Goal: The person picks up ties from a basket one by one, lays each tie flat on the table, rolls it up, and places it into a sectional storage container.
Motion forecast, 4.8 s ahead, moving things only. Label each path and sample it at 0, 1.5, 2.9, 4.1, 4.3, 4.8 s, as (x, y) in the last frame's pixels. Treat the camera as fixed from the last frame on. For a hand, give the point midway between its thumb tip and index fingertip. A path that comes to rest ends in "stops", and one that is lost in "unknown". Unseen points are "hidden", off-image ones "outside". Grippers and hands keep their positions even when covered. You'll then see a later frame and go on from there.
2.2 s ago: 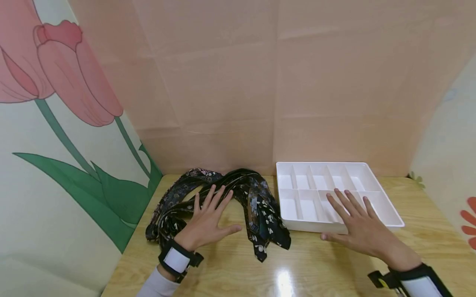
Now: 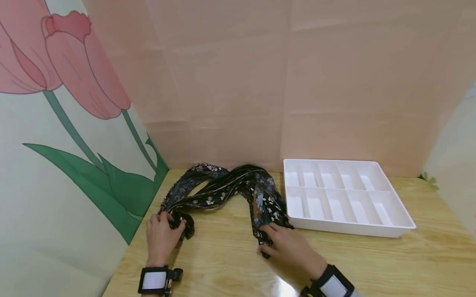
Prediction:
dark brown paisley tie: (237, 181) (236, 181) (237, 228) (219, 219) stops
left hand: (191, 222) (201, 226) (237, 221) (192, 206) (190, 206) (195, 208)
right hand: (271, 238) (270, 241) (259, 236) (264, 222) (257, 220) (247, 229)

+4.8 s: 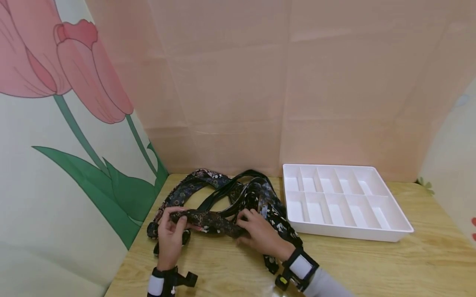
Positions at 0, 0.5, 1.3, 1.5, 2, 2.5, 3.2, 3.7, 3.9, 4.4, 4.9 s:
dark brown paisley tie: (217, 224) (219, 216) (230, 198) (230, 197) (234, 202) (234, 214) (236, 195) (240, 192) (242, 192) (257, 228) (268, 247)
left hand: (197, 211) (187, 208) (198, 208) (201, 208) (202, 208) (200, 208) (203, 208) (207, 208) (208, 208) (206, 209) (213, 217)
right hand: (248, 233) (257, 213) (270, 181) (271, 179) (262, 191) (264, 221) (274, 183) (286, 174) (287, 179) (300, 235) (312, 252)

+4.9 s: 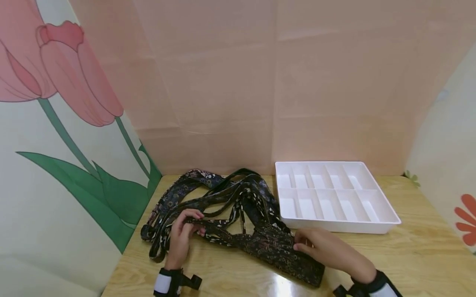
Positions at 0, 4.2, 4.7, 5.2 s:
dark brown paisley tie: (262, 245) (307, 269) (312, 269) (306, 269)
left hand: (208, 217) (204, 245) (204, 243) (204, 238)

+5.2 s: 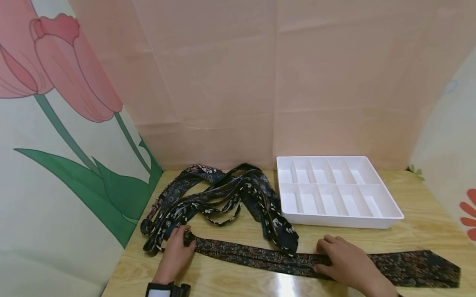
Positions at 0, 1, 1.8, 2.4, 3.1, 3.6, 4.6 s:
dark brown paisley tie: (306, 265) (328, 266) (325, 266) (329, 266) (333, 267) (336, 267) (337, 267)
left hand: (205, 234) (204, 235) (221, 242) (221, 242) (230, 253) (231, 252) (242, 253)
right hand: (325, 262) (276, 226) (248, 261) (244, 261) (235, 255) (236, 259) (245, 257)

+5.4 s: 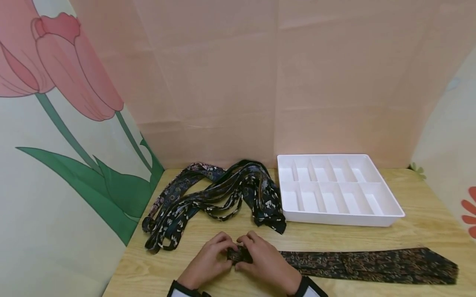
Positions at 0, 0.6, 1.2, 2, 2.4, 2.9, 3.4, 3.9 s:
dark brown paisley tie: (338, 265) (340, 265) (335, 265) (331, 265) (328, 265) (325, 265) (320, 265) (318, 264)
left hand: (249, 256) (254, 258) (255, 263) (259, 263) (262, 265) (263, 266) stops
right hand: (249, 256) (255, 262) (255, 262) (260, 263) (262, 265) (263, 267) stops

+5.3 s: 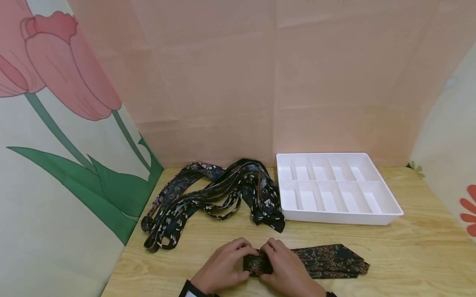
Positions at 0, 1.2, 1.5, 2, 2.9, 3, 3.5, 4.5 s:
dark brown paisley tie: (309, 262) (267, 262) stops
left hand: (267, 264) (272, 265) (271, 264) (273, 262) (273, 263) (274, 263) (274, 263) (277, 266)

